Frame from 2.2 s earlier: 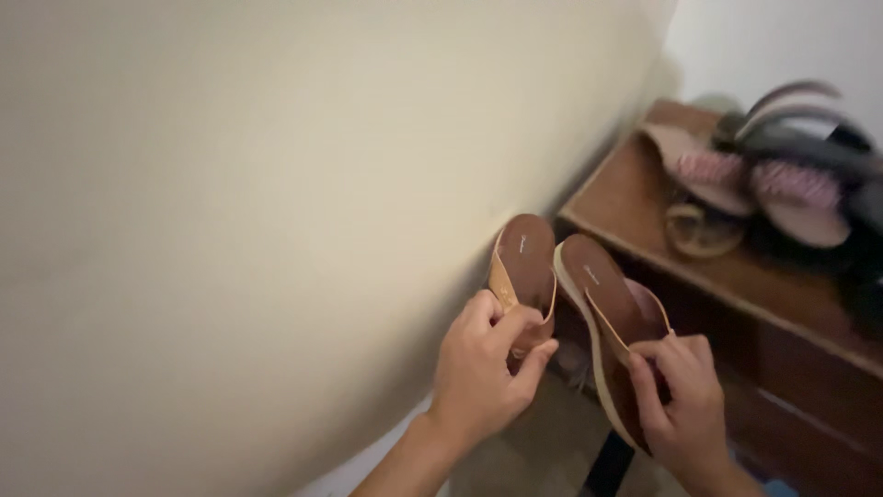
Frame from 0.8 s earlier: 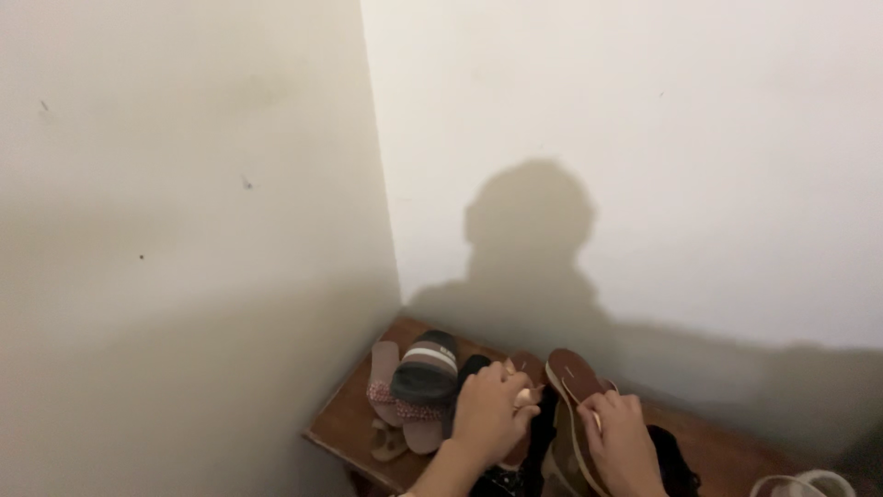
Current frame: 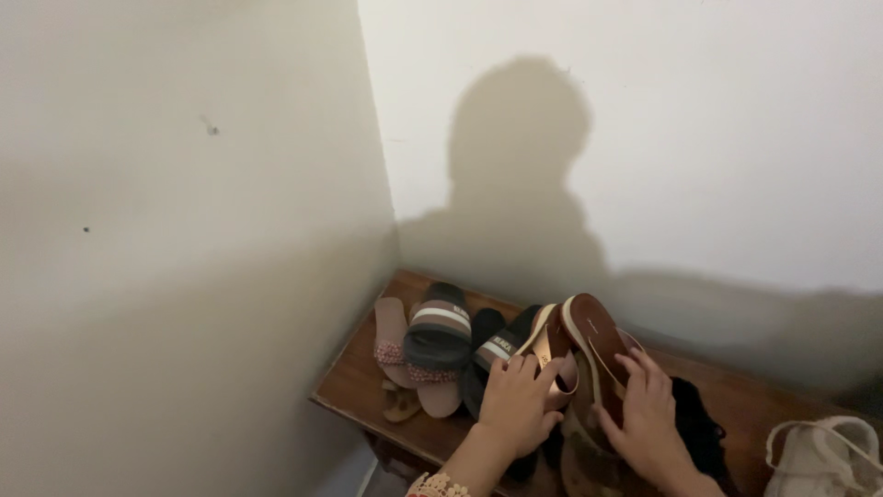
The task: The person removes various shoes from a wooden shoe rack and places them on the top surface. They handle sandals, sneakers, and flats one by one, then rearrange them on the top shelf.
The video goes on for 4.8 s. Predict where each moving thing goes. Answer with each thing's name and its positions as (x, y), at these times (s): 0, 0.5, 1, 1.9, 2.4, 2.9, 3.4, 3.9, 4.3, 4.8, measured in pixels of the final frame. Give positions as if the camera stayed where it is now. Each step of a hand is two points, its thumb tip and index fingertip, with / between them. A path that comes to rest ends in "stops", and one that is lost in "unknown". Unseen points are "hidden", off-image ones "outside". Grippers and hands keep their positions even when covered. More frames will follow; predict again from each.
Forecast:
brown flip-flop with gold strap: (553, 373) (563, 381) (546, 391) (345, 399) (340, 397) (335, 388) (344, 420) stops
brown flip-flop with gold strap: (607, 366) (617, 373) (599, 365) (350, 374) (342, 364) (339, 353) (349, 363) stops
white lace-up sneaker: (821, 463) (821, 463) (821, 463) (821, 463) (821, 463) (821, 463) (821, 463) (821, 463) (821, 463) outside
left hand: (561, 420)/(558, 362) (559, 430)/(574, 384) (534, 402)/(528, 378) (342, 409)/(336, 385) (344, 410)/(334, 371) (336, 380)/(326, 352) (327, 345)/(316, 322) (619, 421)/(618, 392) outside outside
right hand: (596, 405)/(621, 352) (621, 405)/(635, 387) (600, 363)/(613, 360) (346, 371)/(347, 358) (328, 360)/(343, 345) (336, 376)/(338, 323) (358, 368)/(364, 318) (626, 459)/(659, 412) outside outside

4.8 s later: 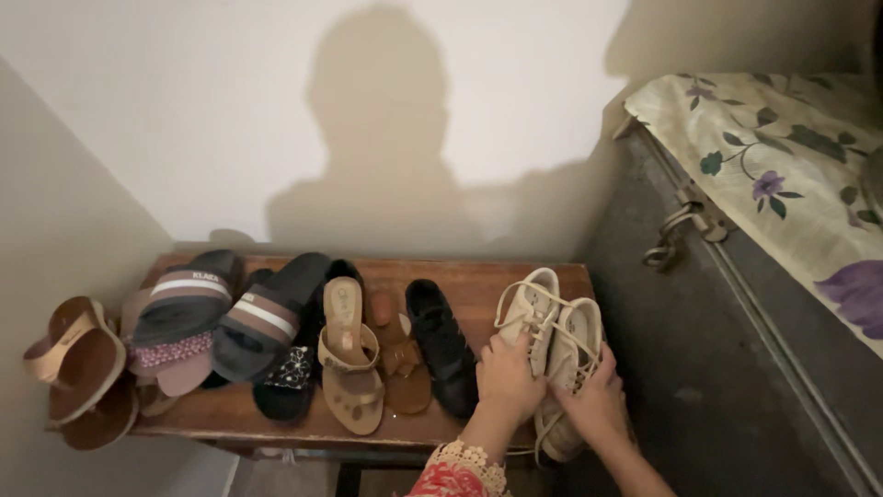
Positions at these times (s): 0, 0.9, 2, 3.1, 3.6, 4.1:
white lace-up sneaker: (526, 331) (520, 336) (204, 321) (186, 321) (194, 347) (194, 347)
white lace-up sneaker: (573, 373) (580, 378) (259, 323) (243, 335) (252, 361) (252, 361)
brown flat sandal with orange heel patch: hidden hidden (369, 337) (369, 337) (369, 337) (517, 368)
left hand: (541, 383)/(525, 337) (535, 359)/(496, 337) (205, 331)/(165, 324) (200, 338)/(167, 333) (309, 340)/(291, 327) (459, 373)/(449, 356)
right hand: (548, 380)/(606, 342) (568, 382)/(631, 360) (243, 324)/(285, 273) (224, 344)/(264, 293) (314, 336)/(340, 309) (504, 391)/(510, 355)

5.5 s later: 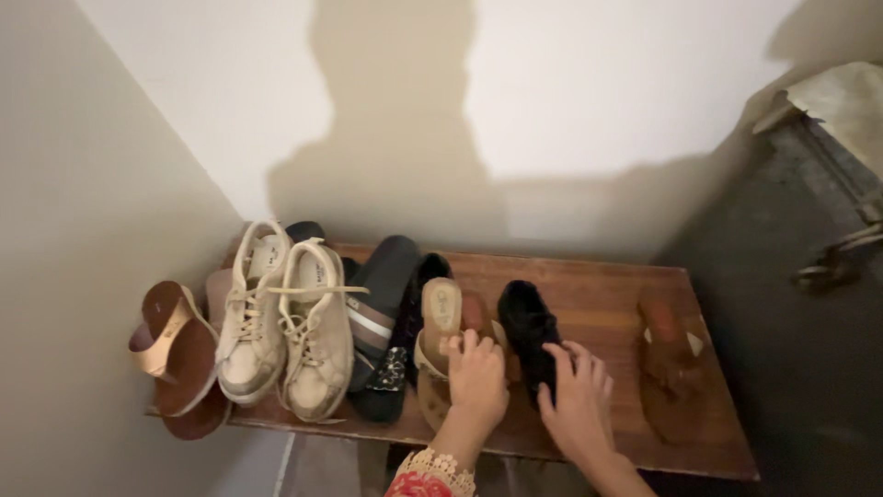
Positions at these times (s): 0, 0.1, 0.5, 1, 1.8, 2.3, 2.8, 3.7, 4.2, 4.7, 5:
brown flat sandal with orange heel patch: (671, 366) (671, 366) (671, 366) (707, 367) (703, 378) (677, 347) stops
brown flat sandal with orange heel patch: (486, 345) (491, 346) (519, 322) (645, 339) (625, 354) (624, 341) stops
beige strappy sandal: (441, 352) (441, 352) (441, 352) (441, 352) (441, 352) (441, 352) (441, 352) (446, 352) (346, 291) (265, 300) (262, 301)
left hand: (496, 378)/(495, 355) (502, 377)/(500, 353) (543, 356)/(536, 321) (641, 368)/(653, 340) (639, 388)/(642, 362) (638, 374)/(645, 348) (481, 374)/(475, 348) (444, 380)/(449, 366) (340, 292)/(347, 271) (263, 315)/(265, 287) (276, 327)/(270, 277)
right hand: (544, 385)/(550, 343) (547, 381)/(555, 340) (595, 378)/(619, 356) (676, 398)/(700, 353) (712, 420)/(723, 385) (661, 396)/(671, 345) (512, 370)/(495, 337) (491, 376)/(474, 363) (390, 305)/(384, 276) (298, 314)/(283, 282) (299, 314)/(283, 277)

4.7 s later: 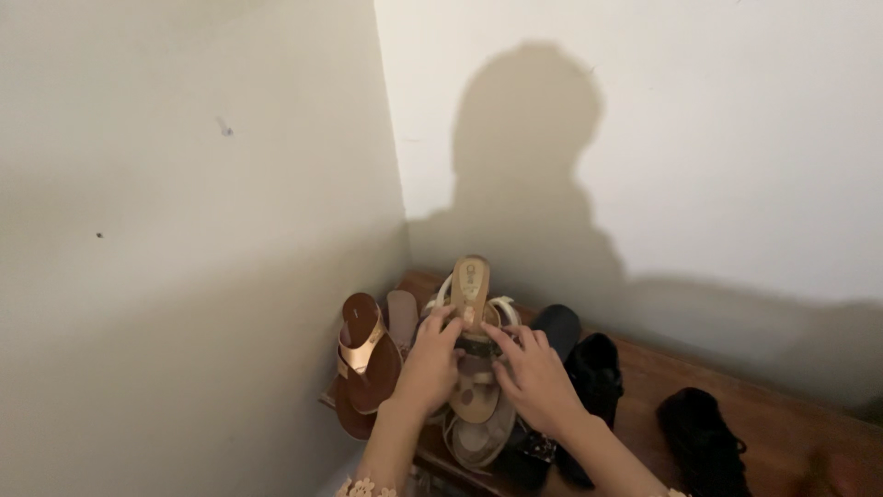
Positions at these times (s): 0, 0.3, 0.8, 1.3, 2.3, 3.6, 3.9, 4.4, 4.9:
beige strappy sandal: (473, 341) (473, 342) (478, 351) (478, 351) (478, 351) (478, 351) (478, 351) (474, 362) (342, 351)
black lace-up shoe: (704, 445) (704, 445) (704, 445) (721, 487) outside outside stops
black lace-up shoe: (593, 393) (593, 393) (593, 393) (624, 409) outside (746, 485) stops
left hand: (457, 351)/(466, 324) (469, 369)/(478, 317) (556, 379)/(567, 349) (612, 426)/(607, 387) outside/(756, 481) (590, 449)/(607, 414) (533, 395)/(534, 360) (466, 367)/(467, 350) (333, 350)/(343, 329)
right hand: (496, 365)/(486, 325) (497, 365)/(490, 322) (561, 403)/(563, 351) (699, 475)/(706, 431) outside (597, 450)/(594, 403) (563, 418)/(558, 384) (522, 395)/(514, 363) (441, 394)/(422, 361)

